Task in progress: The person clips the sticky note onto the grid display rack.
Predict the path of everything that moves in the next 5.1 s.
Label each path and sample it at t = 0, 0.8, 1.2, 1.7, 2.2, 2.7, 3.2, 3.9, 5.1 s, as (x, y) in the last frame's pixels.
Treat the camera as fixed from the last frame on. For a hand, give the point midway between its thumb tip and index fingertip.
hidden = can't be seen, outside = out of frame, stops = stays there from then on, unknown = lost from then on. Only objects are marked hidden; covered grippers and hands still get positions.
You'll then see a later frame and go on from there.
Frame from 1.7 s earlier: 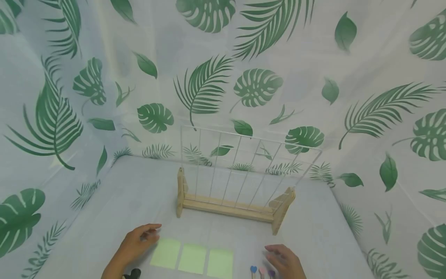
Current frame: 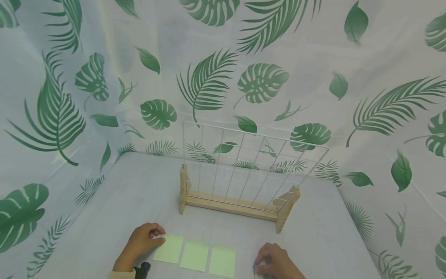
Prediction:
light green sticky note: (169, 249) (168, 247) (168, 243) (168, 239) (169, 235) (170, 236) (172, 231) (174, 228) (181, 220)
blue heart wooden clip: (254, 268) (256, 258) (257, 251) (256, 243) (256, 234) (255, 231) (254, 223) (252, 214) (249, 204)
left hand: (173, 236) (171, 234) (171, 229) (171, 224) (174, 219) (174, 220) (175, 215) (177, 212) (185, 204)
right hand: (263, 266) (265, 257) (265, 250) (262, 242) (262, 230) (261, 227) (261, 220) (259, 212) (256, 202)

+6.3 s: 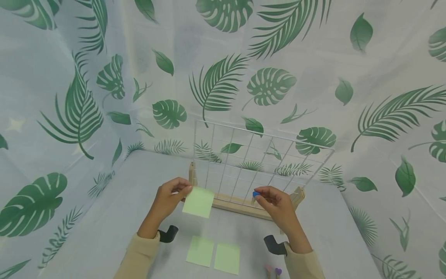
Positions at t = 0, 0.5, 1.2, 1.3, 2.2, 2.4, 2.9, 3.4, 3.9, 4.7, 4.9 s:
light green sticky note: (199, 202) (201, 198) (206, 193) (206, 193) (207, 185) (208, 184) (209, 182) (211, 176) (211, 171) (214, 166) (215, 166)
blue heart wooden clip: (255, 196) (254, 192) (245, 185) (244, 184) (241, 178) (241, 176) (244, 171) (242, 167) (240, 163) (236, 156) (234, 155)
left hand: (200, 186) (202, 182) (206, 176) (206, 176) (208, 170) (208, 168) (209, 165) (211, 160) (210, 156) (213, 151) (214, 150)
right hand: (262, 194) (261, 191) (253, 184) (251, 183) (248, 176) (248, 174) (252, 170) (250, 166) (248, 162) (244, 154) (243, 152)

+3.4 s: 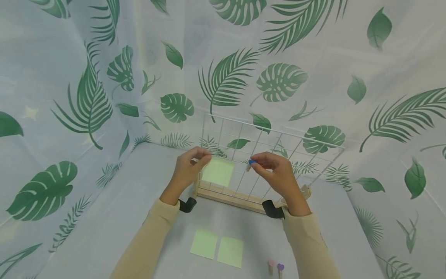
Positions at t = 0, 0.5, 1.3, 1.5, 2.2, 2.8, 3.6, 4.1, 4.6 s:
light green sticky note: (218, 171) (218, 167) (222, 162) (222, 161) (225, 157) (225, 153) (225, 150) (226, 147) (226, 142)
blue heart wooden clip: (250, 164) (247, 160) (244, 152) (242, 151) (240, 143) (236, 141) (237, 135) (233, 133) (231, 131)
left hand: (218, 155) (218, 151) (221, 146) (222, 145) (224, 142) (223, 138) (224, 136) (225, 133) (227, 131)
right hand: (258, 162) (256, 158) (253, 150) (252, 148) (249, 142) (245, 139) (246, 133) (242, 131) (239, 128)

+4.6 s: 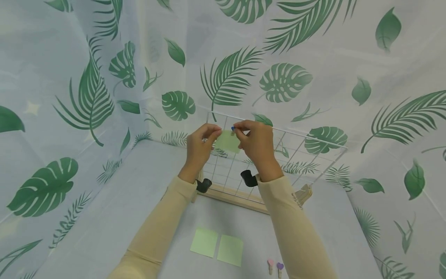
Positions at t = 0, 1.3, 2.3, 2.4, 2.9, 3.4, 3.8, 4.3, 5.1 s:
left hand: (229, 131) (229, 138) (234, 159) (234, 161) (232, 169) (230, 178) (228, 184) (226, 190) (221, 199)
right hand: (241, 127) (250, 140) (261, 164) (262, 166) (269, 175) (275, 187) (277, 194) (280, 203) (281, 217)

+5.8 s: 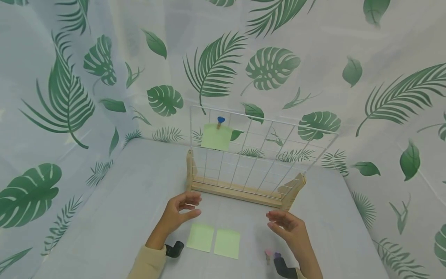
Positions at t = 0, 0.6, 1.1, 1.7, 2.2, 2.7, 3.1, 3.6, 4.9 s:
light green sticky note: (201, 237) (201, 237) (201, 237) (201, 237) (201, 237) (200, 238) (200, 238) (200, 234) (210, 215)
pink heart wooden clip: (268, 255) (268, 255) (268, 255) (268, 255) (268, 255) (268, 254) (268, 254) (270, 245) (275, 221)
left hand: (209, 203) (206, 209) (206, 213) (204, 216) (203, 222) (200, 224) (200, 224) (199, 221) (209, 201)
right hand: (276, 218) (276, 226) (276, 233) (276, 241) (273, 249) (274, 253) (274, 250) (275, 241) (281, 218)

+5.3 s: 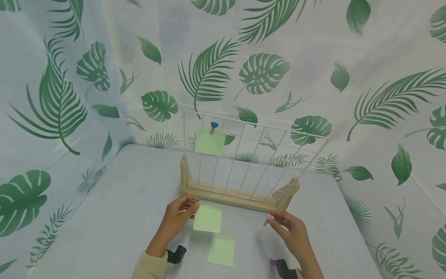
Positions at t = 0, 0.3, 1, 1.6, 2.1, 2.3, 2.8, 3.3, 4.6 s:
light green sticky note: (208, 218) (210, 218) (213, 220) (221, 213) (225, 206) (226, 205) (228, 196) (230, 192) (237, 175)
pink heart wooden clip: (269, 219) (268, 215) (268, 214) (267, 206) (266, 197) (266, 195) (267, 187) (267, 183) (271, 170)
left hand: (208, 203) (210, 203) (213, 204) (221, 197) (224, 190) (225, 188) (227, 181) (229, 176) (236, 159)
right hand: (275, 216) (275, 212) (274, 212) (272, 203) (272, 194) (272, 192) (272, 184) (272, 179) (278, 167)

